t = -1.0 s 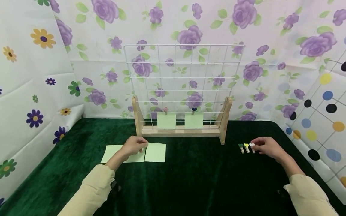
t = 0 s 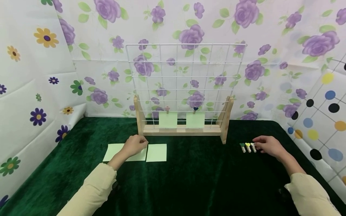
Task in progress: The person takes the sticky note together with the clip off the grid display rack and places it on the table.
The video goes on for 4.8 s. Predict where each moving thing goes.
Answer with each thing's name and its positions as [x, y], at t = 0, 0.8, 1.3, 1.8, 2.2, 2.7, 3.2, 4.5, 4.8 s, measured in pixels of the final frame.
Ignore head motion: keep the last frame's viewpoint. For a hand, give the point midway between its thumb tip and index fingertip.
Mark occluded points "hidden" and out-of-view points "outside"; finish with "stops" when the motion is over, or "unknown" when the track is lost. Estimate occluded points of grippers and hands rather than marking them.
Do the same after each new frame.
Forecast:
left hand: [147, 142] [148, 133] [153, 126] [157, 118] [158, 115] stops
right hand: [249, 142] [246, 129] [222, 128] [193, 121] [177, 113] [168, 107] [164, 107] stops

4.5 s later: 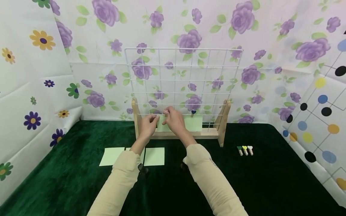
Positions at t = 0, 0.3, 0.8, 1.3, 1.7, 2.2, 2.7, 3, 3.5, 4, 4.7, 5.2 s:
light green sticky note: [164, 124] [164, 124] [165, 127] [167, 132] [169, 137] [172, 142] [175, 150] [174, 154] [176, 154] stops
pink heart clip: [165, 113] [165, 112] [164, 113] [166, 118] [172, 124] [183, 130] [198, 138] [210, 140] [236, 143] [257, 144] [260, 149] [257, 149]
left hand: [157, 117] [158, 118] [158, 120] [159, 123] [160, 128] [162, 133] [164, 142] [164, 144] [165, 145] stops
right hand: [162, 112] [162, 112] [162, 110] [164, 116] [168, 122] [179, 128] [194, 135] [205, 137] [230, 138] [250, 140] [254, 145] [251, 145]

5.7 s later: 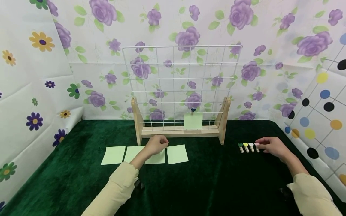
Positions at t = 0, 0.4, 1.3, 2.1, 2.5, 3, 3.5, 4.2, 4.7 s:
left hand: [167, 143] [164, 139] [168, 126] [181, 118] stops
right hand: [252, 143] [253, 139] [224, 122] [199, 111] [194, 108] [191, 108] [190, 108] stops

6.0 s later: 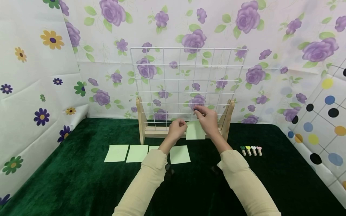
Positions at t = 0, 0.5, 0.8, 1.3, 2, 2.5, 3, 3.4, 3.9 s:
light green sticky note: [195, 130] [195, 133] [195, 138] [194, 146] [196, 150] [199, 153] stops
dark blue heart clip: [195, 113] [201, 121] [205, 125] [210, 132] [224, 141] [235, 144] [237, 146] stops
left hand: [184, 125] [184, 128] [185, 131] [185, 137] [186, 141] [189, 143] stops
right hand: [192, 109] [196, 119] [200, 123] [205, 129] [219, 137] [229, 140] [231, 141] stops

